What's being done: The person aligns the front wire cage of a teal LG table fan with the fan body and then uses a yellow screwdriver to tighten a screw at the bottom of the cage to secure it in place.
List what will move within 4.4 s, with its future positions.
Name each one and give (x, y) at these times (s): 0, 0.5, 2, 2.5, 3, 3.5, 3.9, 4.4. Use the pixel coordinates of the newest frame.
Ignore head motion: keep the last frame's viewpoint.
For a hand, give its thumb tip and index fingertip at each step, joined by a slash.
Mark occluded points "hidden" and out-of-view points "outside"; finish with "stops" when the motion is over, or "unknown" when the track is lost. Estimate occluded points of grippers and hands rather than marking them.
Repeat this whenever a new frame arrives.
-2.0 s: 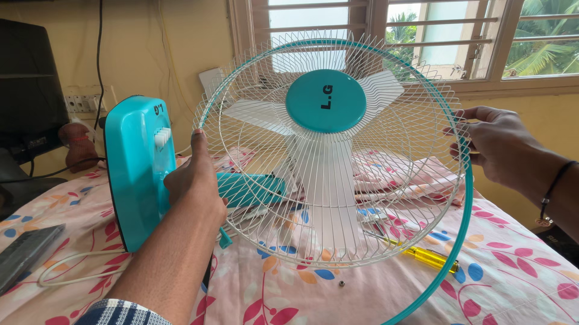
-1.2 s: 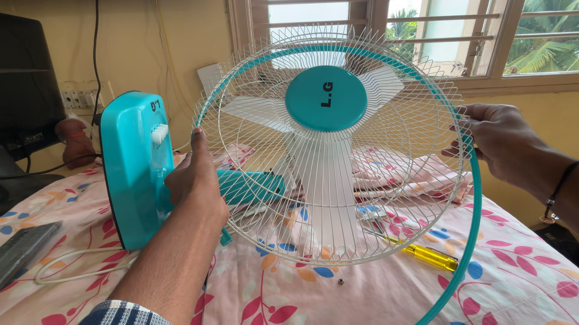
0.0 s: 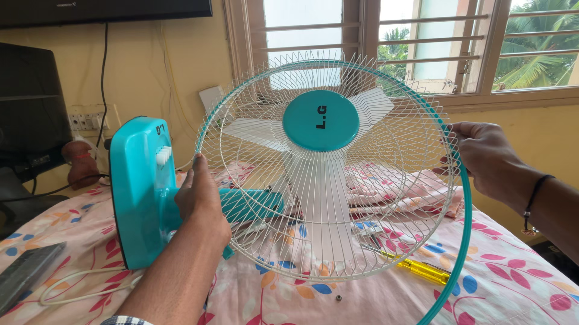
teal plastic cage rim band: (467, 192) (462, 190) (456, 194) (457, 194) (456, 193) (456, 192) (457, 191) (455, 187)
left hand: (200, 155)/(197, 167) (199, 155)/(203, 169) (189, 152)/(210, 188) (187, 151)/(201, 174) (191, 152)/(197, 165) (191, 153)/(202, 177) (191, 151)/(194, 190) (190, 152)/(193, 187)
right hand: (449, 136)/(439, 136) (448, 138)/(439, 144) (448, 144)/(441, 151) (449, 141)/(439, 153) (448, 140)/(439, 152) (449, 141)/(441, 149) (456, 141)/(447, 146) (463, 157)/(452, 155)

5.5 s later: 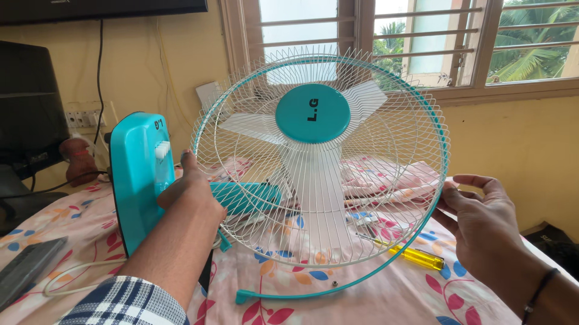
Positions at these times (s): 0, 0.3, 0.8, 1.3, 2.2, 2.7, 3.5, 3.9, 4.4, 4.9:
white wire front cage with teal LG cap: (316, 151) (311, 142) (305, 137) (305, 134) (298, 125) stops
teal plastic cage rim band: (444, 172) (437, 164) (427, 162) (425, 156) (415, 145) (419, 150) stops
left hand: (186, 148)/(189, 182) (188, 152)/(195, 183) (190, 180)/(204, 170) (207, 203)/(199, 171) (204, 189)/(201, 185) (203, 191)/(204, 184) (203, 193)/(196, 176) (205, 191)/(202, 173) (196, 186)/(194, 171) (198, 192)/(194, 174)
right hand: (451, 186)/(454, 182) (435, 198)/(429, 173) (420, 194)/(422, 163) (421, 182)/(420, 148) (409, 164)/(413, 147) (420, 158)/(412, 144) (418, 169)/(417, 144) (417, 169)/(420, 142) (417, 170)/(419, 149) (414, 170)/(424, 147)

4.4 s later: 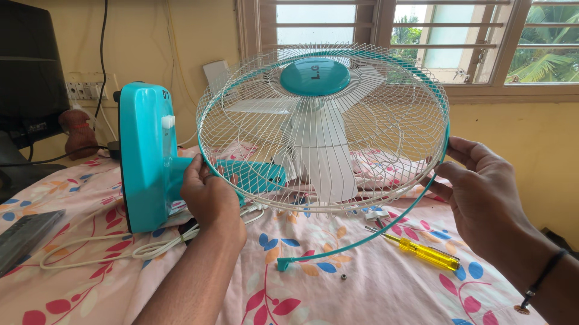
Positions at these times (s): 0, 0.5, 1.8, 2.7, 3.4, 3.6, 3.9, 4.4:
teal plastic cage rim band: (446, 144) (445, 141) (445, 150) (459, 158) (464, 161) stops
left hand: (203, 165)/(201, 149) (205, 170)/(202, 153) (198, 150)/(210, 155) (200, 149)/(208, 151) (205, 150)/(202, 152) stops
right hand: (435, 164)/(439, 143) (433, 164)/(444, 142) (451, 127)/(446, 135) (452, 113)/(435, 108) (452, 114)/(441, 113) stops

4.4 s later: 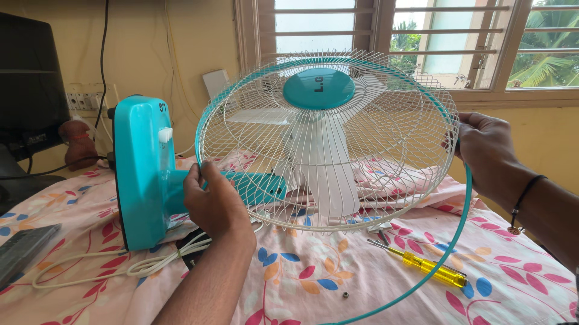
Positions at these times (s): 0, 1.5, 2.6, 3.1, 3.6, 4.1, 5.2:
teal plastic cage rim band: (468, 171) (470, 174) (469, 188) (471, 182) (473, 181) (473, 173) (475, 169)
left hand: (205, 161)/(201, 163) (208, 159)/(205, 158) (206, 160)/(219, 159) (207, 159)/(225, 161) (206, 156)/(225, 160) (204, 155)/(220, 154) (204, 154)/(219, 152)
right hand: (452, 123)/(442, 122) (461, 122)/(452, 118) (465, 123)/(453, 126) (457, 128)/(446, 120) (456, 126)/(445, 120) (461, 124)/(452, 126) (455, 115)/(441, 111)

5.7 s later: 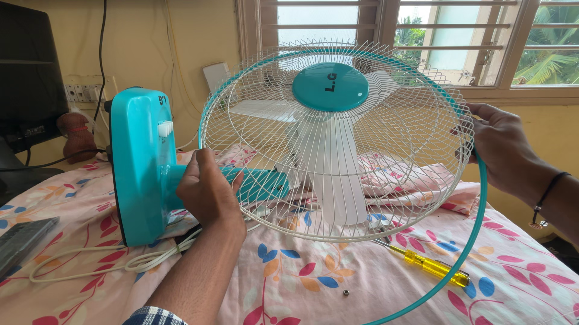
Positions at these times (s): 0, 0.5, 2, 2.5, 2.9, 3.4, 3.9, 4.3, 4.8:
white wire front cage with teal LG cap: (333, 129) (334, 132) (331, 129) (331, 123) (331, 119) (320, 111) (326, 118) (332, 127) (332, 120)
teal plastic cage rim band: (482, 168) (485, 173) (475, 168) (465, 166) (457, 157) (452, 148) (452, 154) (461, 164) (458, 160)
left hand: (203, 150)/(218, 149) (208, 149)/(216, 148) (203, 161)/(202, 150) (202, 157)/(204, 160) (206, 166)/(202, 159) (206, 167)/(205, 172) (210, 166)/(211, 176) (218, 179)/(220, 189) (225, 177)/(227, 186)
right hand: (463, 118)/(452, 114) (465, 120)/(458, 119) (468, 129)/(453, 124) (461, 122)/(445, 111) (461, 117)/(447, 110) (462, 130)/(452, 118) (453, 146)/(450, 131) (466, 171)/(457, 157) (453, 173)/(455, 170)

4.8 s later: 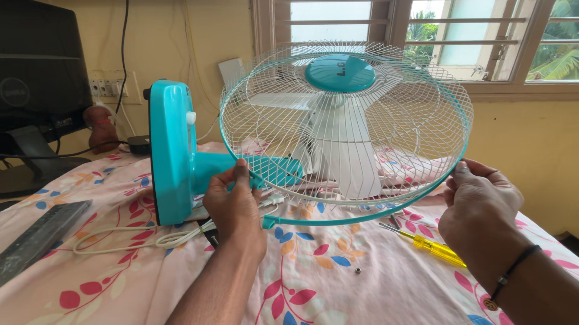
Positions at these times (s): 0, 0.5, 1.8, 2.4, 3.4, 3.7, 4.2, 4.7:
white wire front cage with teal LG cap: (343, 109) (336, 103) (335, 103) (337, 105) (335, 105) (333, 109) (340, 107) (329, 106)
teal plastic cage rim band: (464, 147) (451, 137) (448, 136) (451, 139) (450, 139) (448, 141) (458, 141) (444, 135)
left hand: (242, 162)/(243, 170) (259, 158)/(256, 165) (282, 172)/(282, 170) (313, 180)/(286, 179) (304, 175)/(282, 177) (301, 180)/(279, 180) (299, 179)/(276, 177) (295, 172)/(269, 173)
right hand: (460, 161)/(462, 159) (434, 158)/(442, 156) (394, 168)/(424, 162) (393, 174)/(425, 165) (403, 251)/(406, 249) (418, 208)/(418, 203) (380, 220)/(378, 203) (266, 268)/(250, 249)

